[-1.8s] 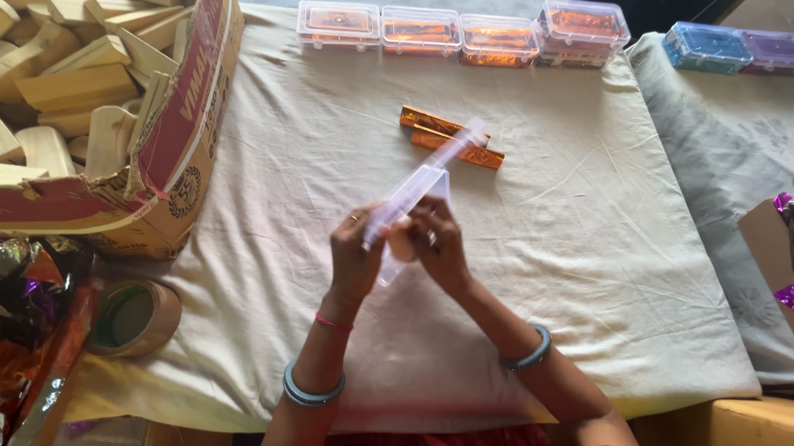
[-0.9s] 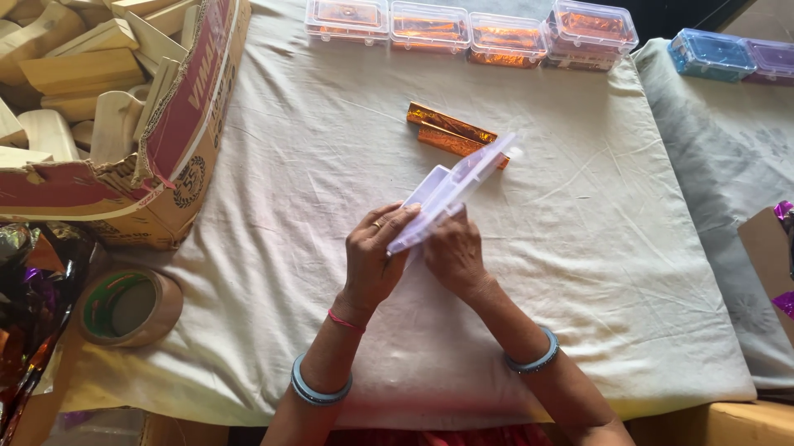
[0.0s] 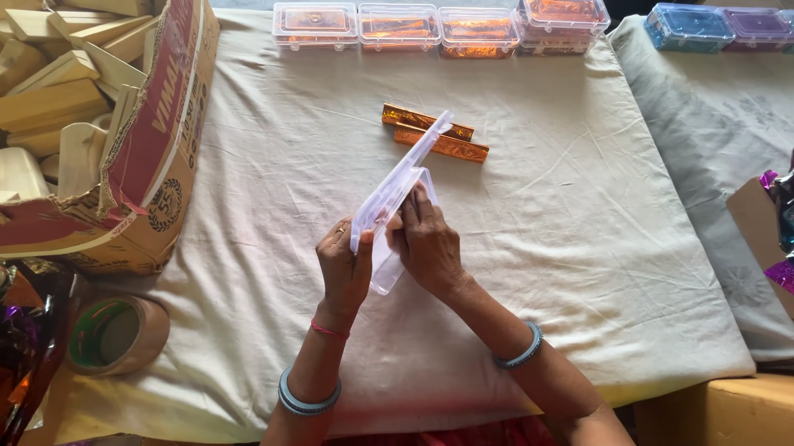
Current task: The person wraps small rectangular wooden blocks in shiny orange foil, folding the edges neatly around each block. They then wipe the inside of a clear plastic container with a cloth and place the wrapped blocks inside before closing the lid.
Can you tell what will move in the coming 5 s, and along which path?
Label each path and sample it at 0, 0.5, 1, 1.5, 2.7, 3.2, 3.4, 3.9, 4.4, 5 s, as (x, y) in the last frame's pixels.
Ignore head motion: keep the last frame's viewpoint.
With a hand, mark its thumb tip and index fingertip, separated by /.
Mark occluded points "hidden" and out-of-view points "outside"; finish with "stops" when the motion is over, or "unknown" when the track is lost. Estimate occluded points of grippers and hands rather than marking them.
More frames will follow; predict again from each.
clear plastic container with hinged lid: (393, 211) (386, 199) (392, 209) (370, 196) (361, 213) (402, 231) (410, 234) (379, 218) (351, 204) (363, 200)
pale pink cloth: (396, 223) (373, 264) (402, 230) (362, 284) (439, 213) (402, 256) (397, 261) (449, 203) (442, 211) (412, 235)
left hand: (369, 226)/(377, 215) (351, 227)/(368, 211) (366, 230)/(379, 221) (328, 219)/(352, 210) (302, 205)/(332, 212) (341, 212)/(375, 202) (348, 210)/(382, 204) (321, 204)/(356, 203) (302, 209)/(335, 204) (343, 224)/(356, 218)
right hand: (394, 225)/(405, 190) (382, 262)/(372, 240) (401, 235)/(403, 220) (369, 283)/(365, 274) (447, 224)/(433, 205) (401, 250)/(388, 236) (405, 235)/(365, 251) (465, 203)/(443, 189) (430, 223)/(438, 193) (415, 248)/(409, 213)

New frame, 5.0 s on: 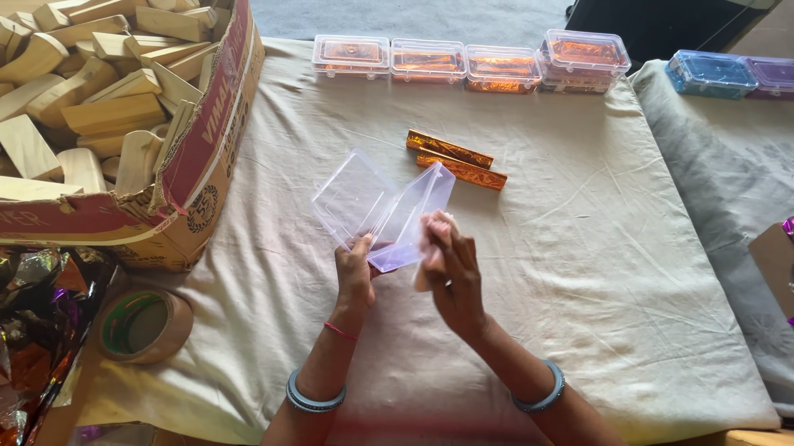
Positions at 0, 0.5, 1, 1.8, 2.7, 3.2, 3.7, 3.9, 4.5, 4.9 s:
clear plastic container with hinged lid: (387, 214) (379, 208) (415, 205) (405, 228) (410, 255) (409, 241) (408, 239) (407, 226) (392, 232) (381, 216)
pale pink cloth: (432, 248) (379, 272) (383, 271) (498, 210) (376, 199) (443, 195) (435, 218) (410, 224) (564, 216) (547, 227)
left hand: (367, 236)/(379, 231) (364, 239)/(384, 233) (381, 242)/(404, 236) (363, 218)/(371, 210) (373, 222)/(388, 229) (367, 219)/(385, 219) (376, 222)/(387, 210) (375, 222)/(383, 206) (335, 205)/(348, 194) (344, 214)/(319, 194)
right hand: (434, 260)/(430, 226) (381, 292)/(368, 283) (404, 274)/(390, 259) (500, 207)/(509, 191) (385, 206)/(377, 192) (442, 212)/(432, 209) (439, 226)/(430, 214) (417, 237)/(409, 228) (505, 237)/(511, 219) (435, 234)/(434, 229)

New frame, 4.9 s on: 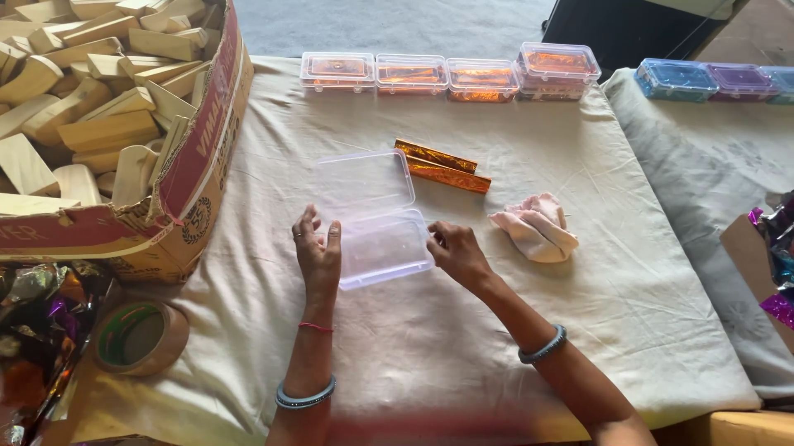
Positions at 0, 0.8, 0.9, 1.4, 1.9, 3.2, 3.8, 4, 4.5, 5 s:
clear plastic container with hinged lid: (373, 223) (357, 213) stops
orange foil-wrapped block: (448, 177) (437, 174) (437, 174) (453, 187) (374, 232) (365, 224) (370, 223) (371, 223) (367, 223) (364, 222)
left hand: (337, 223)/(312, 204) (340, 229)/(326, 212) (339, 229)/(326, 211) (334, 227)/(325, 213) (312, 220)/(325, 213) (339, 238)/(329, 209) (342, 237)/(333, 227) (341, 235)/(333, 228) (334, 236)/(333, 227) (332, 232)/(327, 220)
right hand: (426, 239)/(426, 234) (448, 184)/(453, 176) (448, 186)/(452, 177) (458, 192)/(457, 177) (395, 227)/(384, 210) (387, 221)/(387, 213) (397, 221)/(399, 209) (407, 217)/(406, 205) (404, 208)/(403, 202) (442, 162)/(445, 151)

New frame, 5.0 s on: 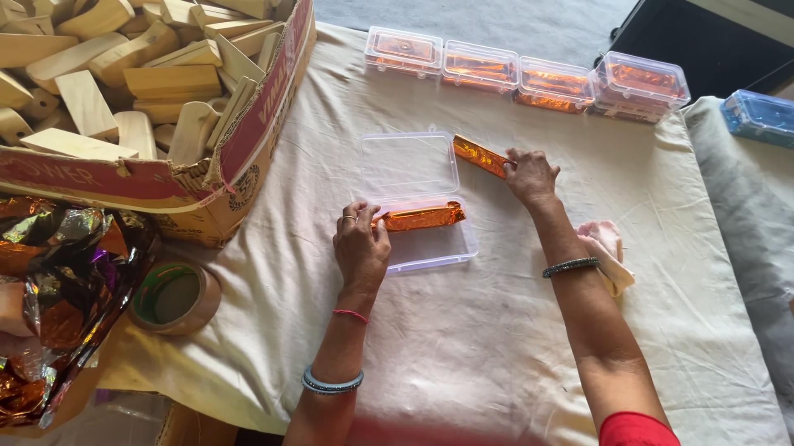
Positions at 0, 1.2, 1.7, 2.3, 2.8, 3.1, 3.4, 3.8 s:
clear plastic container with hinged lid: (416, 206) (416, 206) (416, 206) (416, 206) (432, 205) (473, 198) (477, 199) (475, 214)
orange foil-wrapped block: (419, 218) (474, 204) stops
orange foil-wrapped block: (489, 160) (421, 243) (421, 243) (423, 243) (479, 224) stops
left hand: (381, 222)/(378, 208) (383, 213)/(381, 212) (392, 231)/(384, 229) (378, 240)/(383, 236) (388, 221)/(377, 198) (436, 240)/(418, 202) (434, 239)/(420, 200) (427, 234)/(413, 197)
right hand: (503, 166)/(507, 154) (440, 236)/(432, 228) (451, 236)/(441, 222) (463, 239)/(460, 234) (482, 234)/(483, 229) (515, 232)/(515, 234) (529, 182)/(530, 174) (556, 172)/(529, 178)

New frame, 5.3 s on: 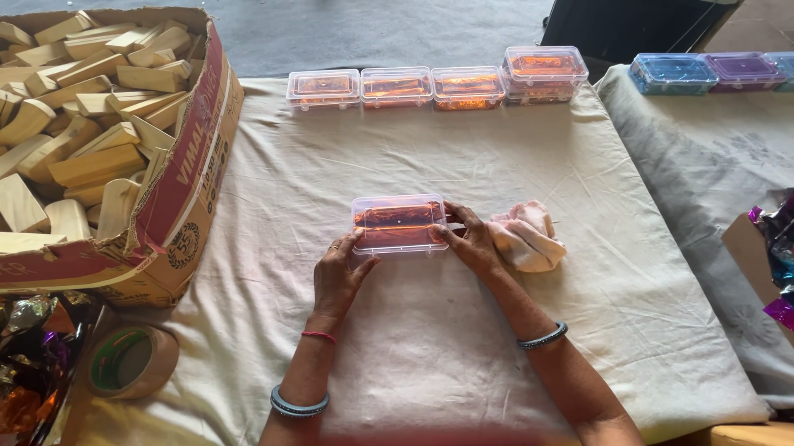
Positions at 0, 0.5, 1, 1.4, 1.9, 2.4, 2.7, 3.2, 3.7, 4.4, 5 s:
clear plastic container with hinged lid: (398, 224) (398, 224) (409, 207) (392, 224) (388, 228) (405, 208) (415, 206) (417, 205) (415, 204) (411, 203) (423, 169)
left hand: (379, 259)/(359, 230) (377, 259)/(358, 231) (375, 222)/(357, 205) (348, 234)/(341, 222) (350, 231)/(349, 221) (370, 207)/(367, 200) (380, 208)/(371, 198) (385, 210)/(373, 196) (379, 206)/(372, 194) (379, 207)/(369, 195) (371, 206)/(364, 200)
right hand: (433, 227)/(442, 201) (433, 227)/(440, 208) (440, 220)/(457, 196) (432, 230)/(439, 204) (430, 226)/(434, 208) (452, 215)/(446, 217) (455, 212)/(451, 218) (451, 214)/(455, 216) (444, 220)/(458, 214) (405, 233)/(399, 209) (422, 195)/(417, 178)

